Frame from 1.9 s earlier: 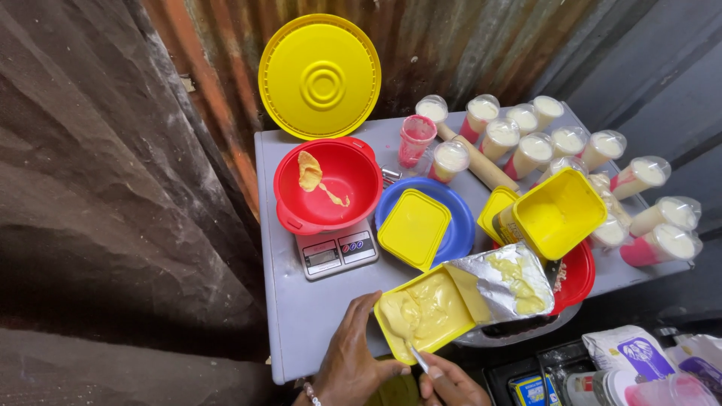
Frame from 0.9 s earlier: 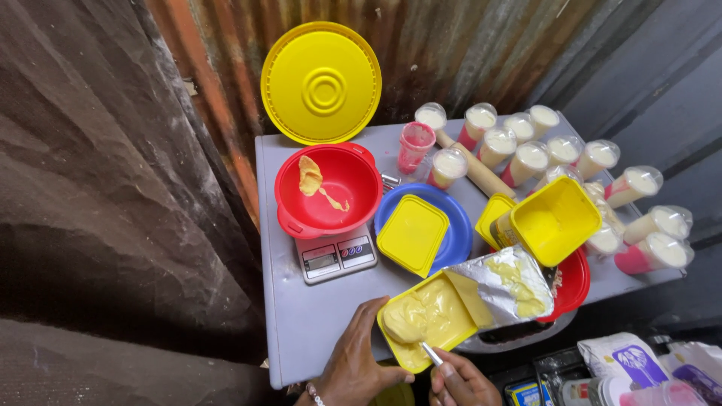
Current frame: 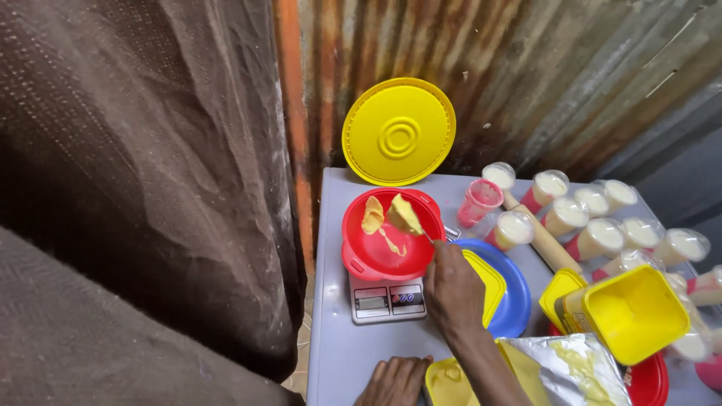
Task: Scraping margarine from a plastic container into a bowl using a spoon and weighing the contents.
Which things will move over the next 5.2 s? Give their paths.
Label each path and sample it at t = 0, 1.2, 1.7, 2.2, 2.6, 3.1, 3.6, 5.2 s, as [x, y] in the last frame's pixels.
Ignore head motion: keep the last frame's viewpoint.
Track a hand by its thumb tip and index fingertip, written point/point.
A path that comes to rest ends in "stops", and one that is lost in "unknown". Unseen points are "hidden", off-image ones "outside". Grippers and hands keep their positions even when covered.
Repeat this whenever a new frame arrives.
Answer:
metal spoon: [424, 233] [440, 221] [493, 266] [512, 290] [507, 305] [456, 265] [402, 237] hidden
left hand: [423, 381]/[428, 354] [422, 373]/[427, 354] [413, 378]/[426, 351] outside/[426, 348] outside/[422, 347] [360, 311]/[350, 301] [358, 266]/[345, 254] [385, 340]/[384, 316]
right hand: [432, 261]/[434, 252] [457, 249]/[445, 238] [507, 303]/[497, 288] [529, 333]/[521, 318] [526, 343]/[520, 324] [477, 295]/[467, 278] [417, 258]/[409, 239] unknown

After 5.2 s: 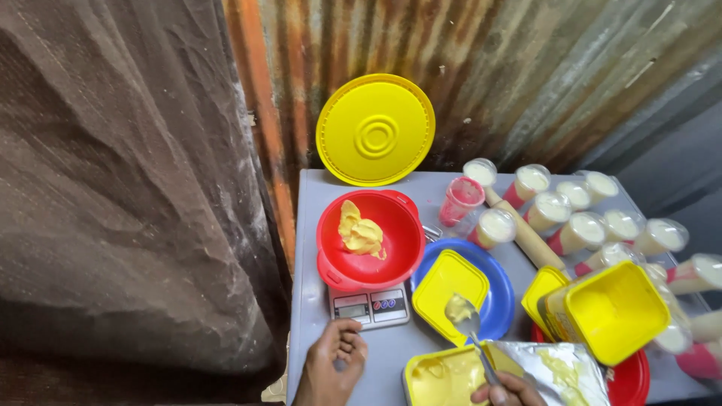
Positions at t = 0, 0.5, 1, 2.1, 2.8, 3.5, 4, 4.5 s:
metal spoon: hidden hidden [476, 391] [364, 260] [469, 305] [444, 301] [425, 297] [392, 254]
left hand: [364, 353]/[363, 327] outside/[418, 347] outside/[407, 343] [336, 288]/[331, 293] [369, 354]/[368, 353] [403, 381]/[399, 353] [336, 303]/[326, 284] [338, 292]/[322, 266]

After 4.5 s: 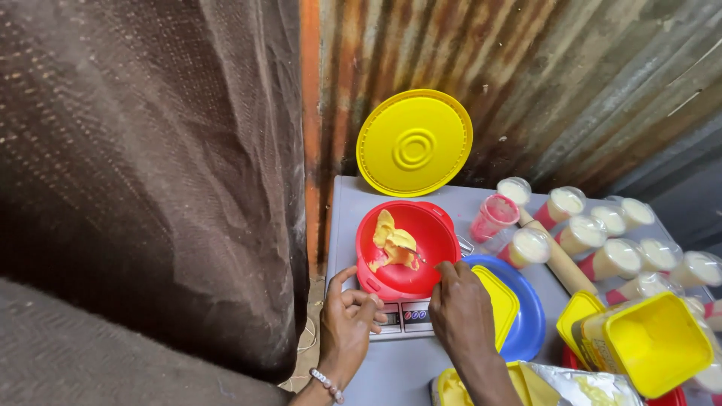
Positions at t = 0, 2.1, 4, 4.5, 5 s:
yellow margarine tub with foil flap: [463, 388] [463, 388] outside outside outside
left hand: [374, 296]/[358, 269] outside/[437, 353] outside/[428, 359] outside/[436, 362] outside/[434, 360]

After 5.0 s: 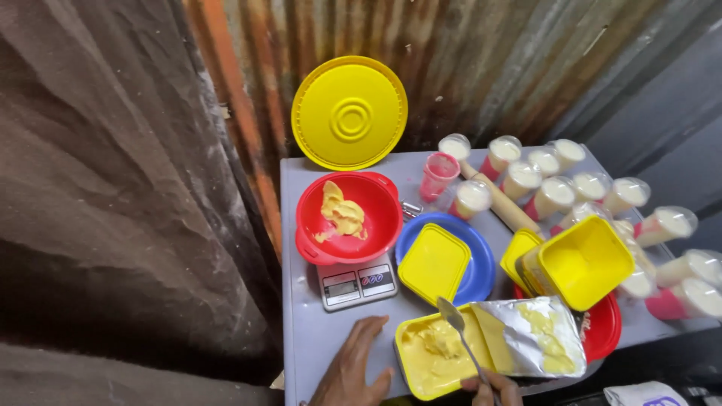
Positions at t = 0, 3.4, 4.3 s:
left hand: [387, 375]/[386, 319] [409, 404]/[396, 319] [412, 403]/[396, 318]

